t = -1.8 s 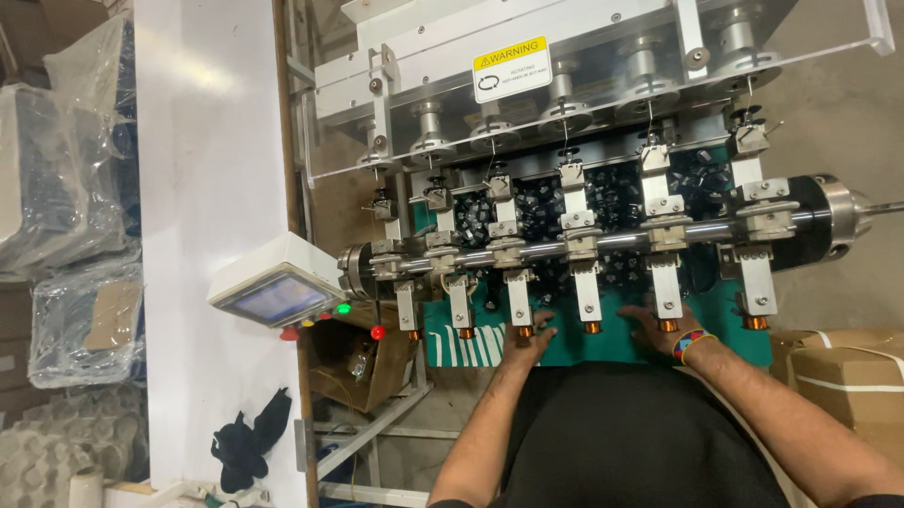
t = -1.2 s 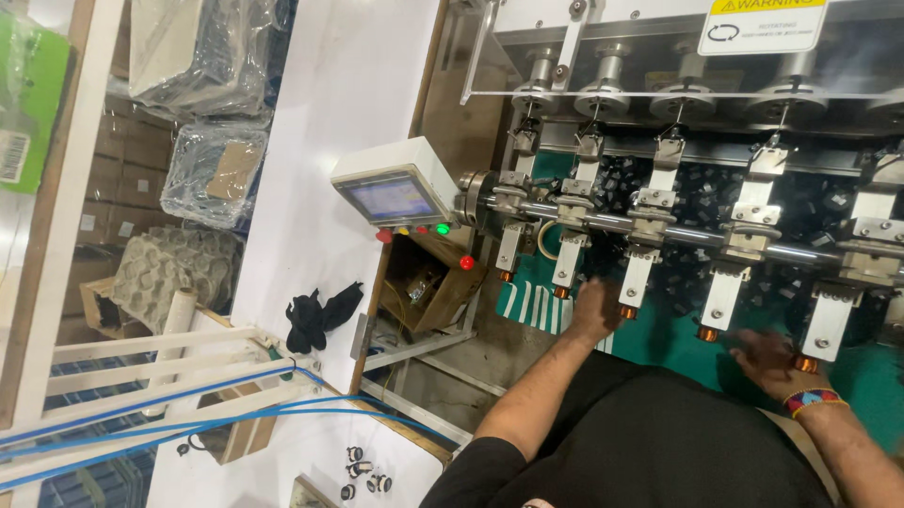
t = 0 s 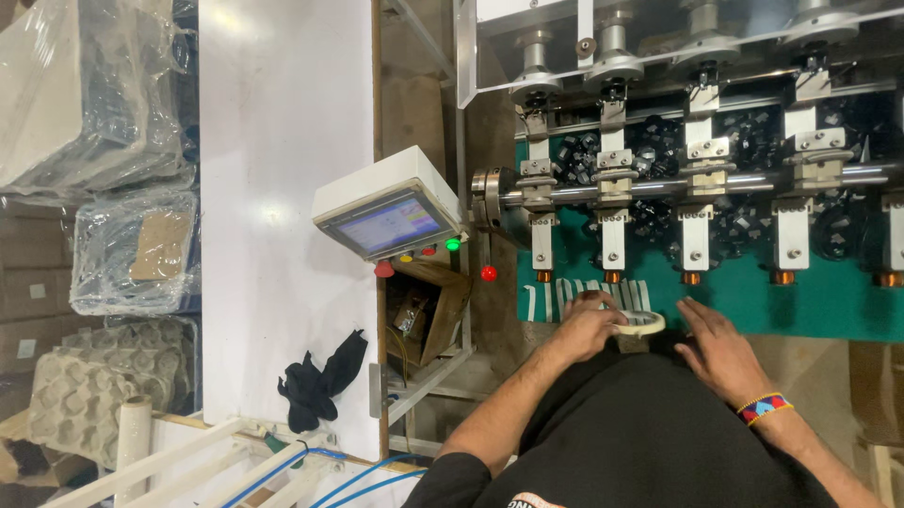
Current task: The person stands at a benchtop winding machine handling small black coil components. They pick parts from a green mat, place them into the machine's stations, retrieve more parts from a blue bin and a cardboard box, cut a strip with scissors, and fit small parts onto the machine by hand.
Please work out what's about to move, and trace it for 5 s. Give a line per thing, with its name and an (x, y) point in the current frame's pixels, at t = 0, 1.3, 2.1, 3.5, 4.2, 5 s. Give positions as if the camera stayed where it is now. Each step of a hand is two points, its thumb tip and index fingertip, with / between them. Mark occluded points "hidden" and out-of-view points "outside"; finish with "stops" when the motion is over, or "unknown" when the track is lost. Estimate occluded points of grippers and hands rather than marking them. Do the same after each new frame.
roll of white tape: (638, 323) (793, 377) (762, 381) (742, 366) (737, 375) (730, 372)
strip of white tape: hidden (785, 333) (777, 316) stops
left hand: (612, 330)/(620, 324) (782, 296)/(784, 290) (751, 360)/(737, 348) (749, 315)/(736, 280) (738, 297)/(732, 281) (730, 288)/(723, 288)
right hand: (678, 347)/(679, 308) (797, 354)/(771, 371) (755, 376)/(743, 375) (731, 339)/(725, 366) (726, 330)/(708, 352) (726, 334)/(706, 354)

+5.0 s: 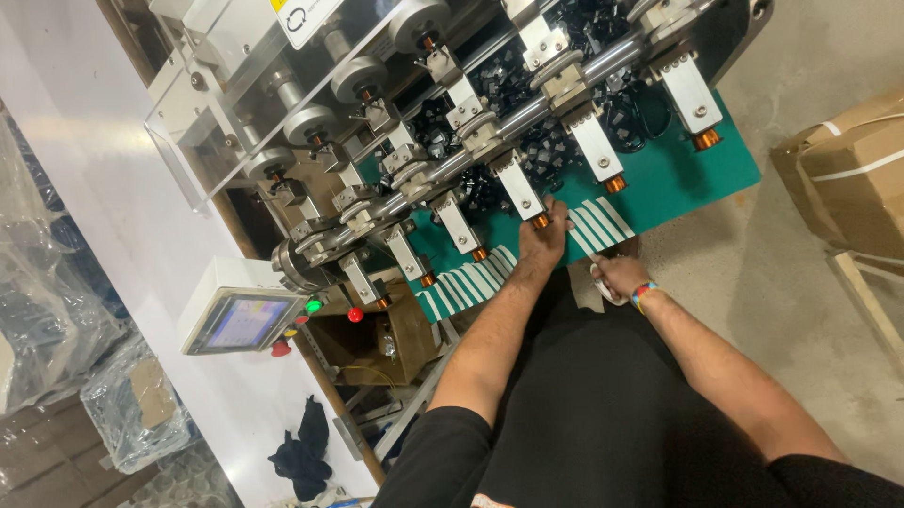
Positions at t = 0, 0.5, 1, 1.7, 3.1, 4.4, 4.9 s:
roll of white tape: (606, 284) (591, 276) (595, 289) (593, 302) (553, 307) hidden (545, 314)
left hand: (568, 211)/(564, 212) (579, 284)/(560, 270) (556, 218)/(553, 224) (558, 255)/(546, 255) (547, 302)/(534, 291) (527, 242)/(519, 233) (540, 314)/(528, 304)
right hand: (589, 251)/(585, 274) (575, 278)/(587, 293) (582, 259)/(576, 278) (577, 286)/(576, 296) (540, 311)/(545, 304) (550, 272)/(546, 287) (529, 325)/(535, 307)

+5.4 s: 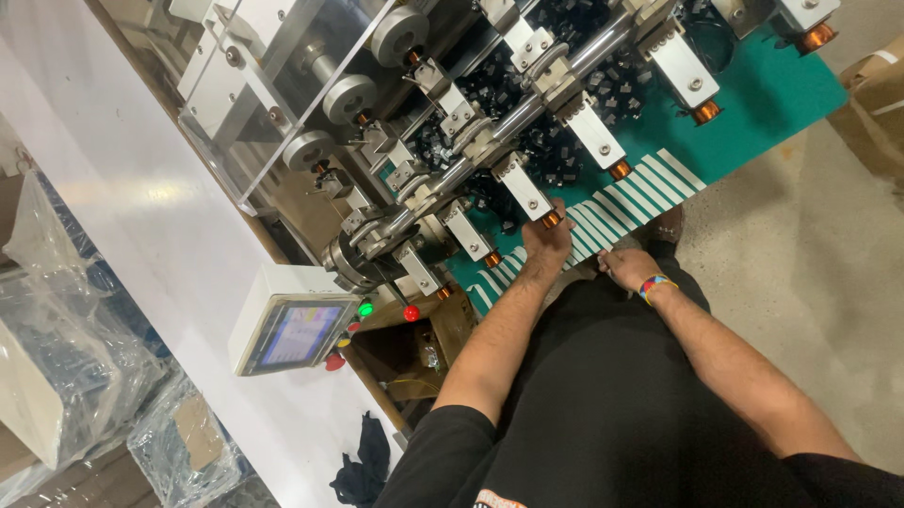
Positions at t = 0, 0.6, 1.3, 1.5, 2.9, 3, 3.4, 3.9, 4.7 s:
roll of white tape: (610, 268) (620, 268) (446, 186) stops
black-handled scissors: (709, 40) hidden hidden hidden outside outside outside outside outside
left hand: (565, 208)/(565, 213) (582, 280)/(580, 267) (530, 296)/(524, 293) (550, 298)/(557, 307) outside outside outside outside outside
right hand: (596, 245)/(597, 270) (600, 274)/(615, 273) (530, 226)/(503, 200) (615, 179)/(601, 149) outside outside outside outside outside

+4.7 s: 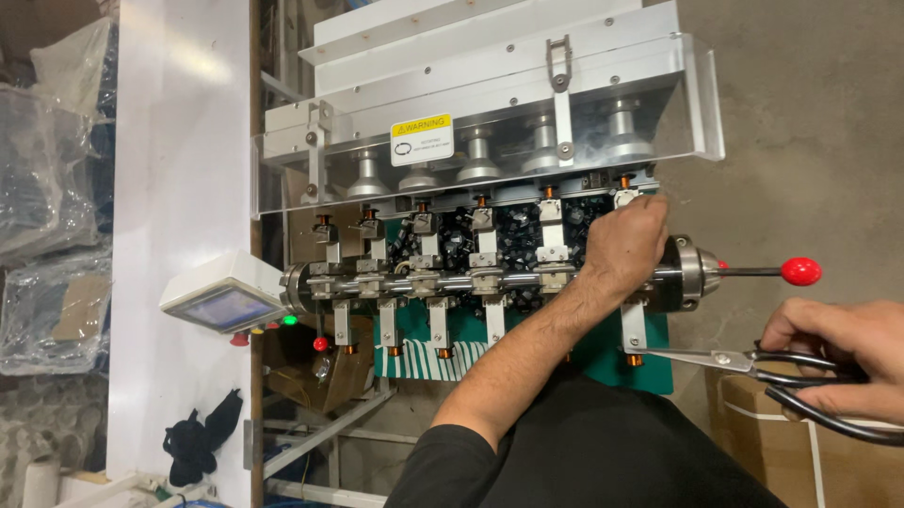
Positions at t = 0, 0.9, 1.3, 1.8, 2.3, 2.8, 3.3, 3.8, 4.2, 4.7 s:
black-handled scissors: (777, 378) (648, 320) (584, 293) (471, 290) (511, 346) (365, 283) (455, 336) (284, 270) (315, 306) (286, 287)
left hand: (666, 219)/(658, 217) (568, 226)/(562, 226) (521, 216)/(515, 217) (462, 215)/(458, 215) (498, 230)/(496, 227) (403, 222)/(399, 225) (451, 231)/(448, 234) (375, 246)/(370, 248) (377, 246)/(374, 245) (319, 240)/(322, 247)
right hand: (776, 403)/(766, 348) (676, 343)/(667, 299) (638, 330)/(638, 269) (534, 314)/(528, 273) (588, 368)/(579, 332) (459, 291)/(462, 255) (549, 357)/(543, 322) (411, 289)/(415, 245) (445, 337)/(446, 300) (407, 324)/(431, 273)

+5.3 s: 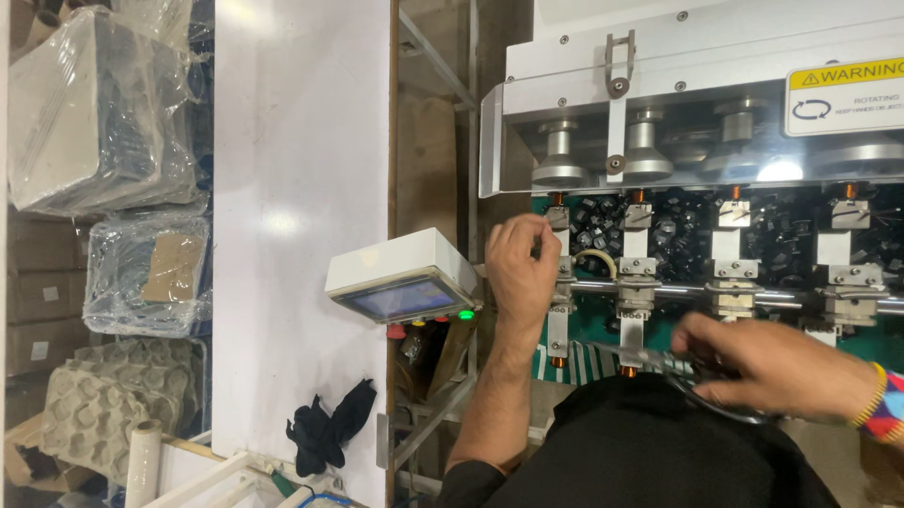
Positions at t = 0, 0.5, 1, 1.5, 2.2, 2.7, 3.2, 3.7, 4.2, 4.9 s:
black-handled scissors: (681, 371) (856, 404) hidden hidden (899, 328) stops
copper coil on black bobbin: outside outside outside outside outside outside outside outside (711, 478) outside
left hand: (548, 228)/(544, 227) (579, 227)/(576, 226) (738, 291)/(721, 282) outside outside outside outside (737, 497)/(752, 462) (683, 433)/(686, 402) (749, 450)/(752, 414)
right hand: (704, 395)/(685, 351) (835, 408)/(867, 430) (856, 305)/(886, 293) (851, 438)/(850, 421) (879, 451)/(875, 432) outside (898, 462)/(888, 504) (777, 464)/outside outside/(723, 507) (794, 486)/(785, 489)

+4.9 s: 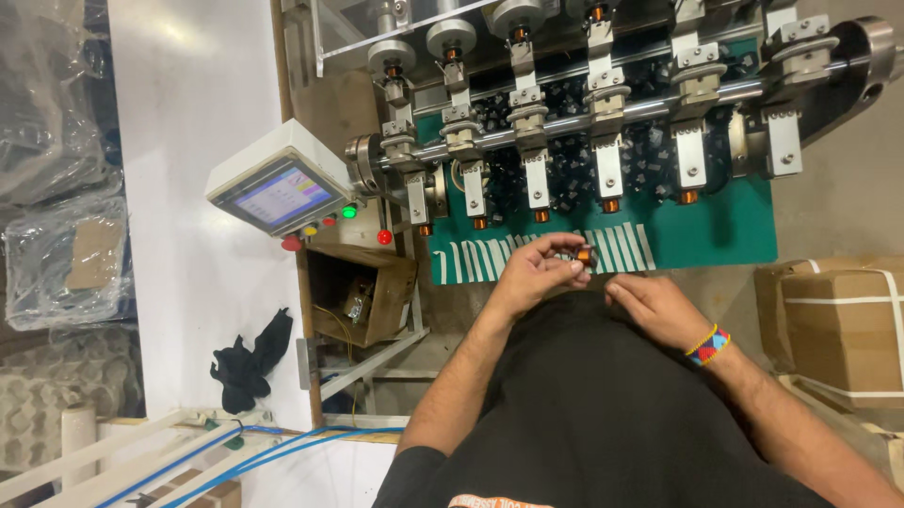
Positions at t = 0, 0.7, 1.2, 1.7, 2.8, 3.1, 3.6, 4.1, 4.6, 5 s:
copper coil on black bobbin: (582, 255) (602, 245) (570, 263) (575, 262) (552, 272) (590, 265) (699, 256) (709, 242) (720, 227) (720, 227)
copper coil on black bobbin: (688, 196) (688, 196) (688, 196) (688, 196) (688, 196) (688, 196) (694, 187) (665, 204) (662, 229) (593, 260)
strip of white tape: (644, 247) (644, 247) (632, 241) (588, 299) hidden hidden hidden hidden hidden hidden
left hand: (574, 266)/(579, 241) (595, 258)/(583, 239) (573, 275)/(561, 251) (577, 285)/(584, 257) (552, 290)/(552, 225) (586, 286)/(577, 226) (677, 222)/(704, 184) (623, 227)/(617, 228) (628, 249)/(628, 225) (582, 271)/(590, 244)
right hand: (611, 288)/(611, 298) (624, 288)/(618, 296) (622, 261)/(621, 254) (589, 273)/(592, 246) (570, 269)/(571, 259) (598, 264)/(597, 254) (698, 254)/(698, 250) (693, 241)/(700, 212) (676, 219)/(666, 245) (611, 247)/(609, 287)

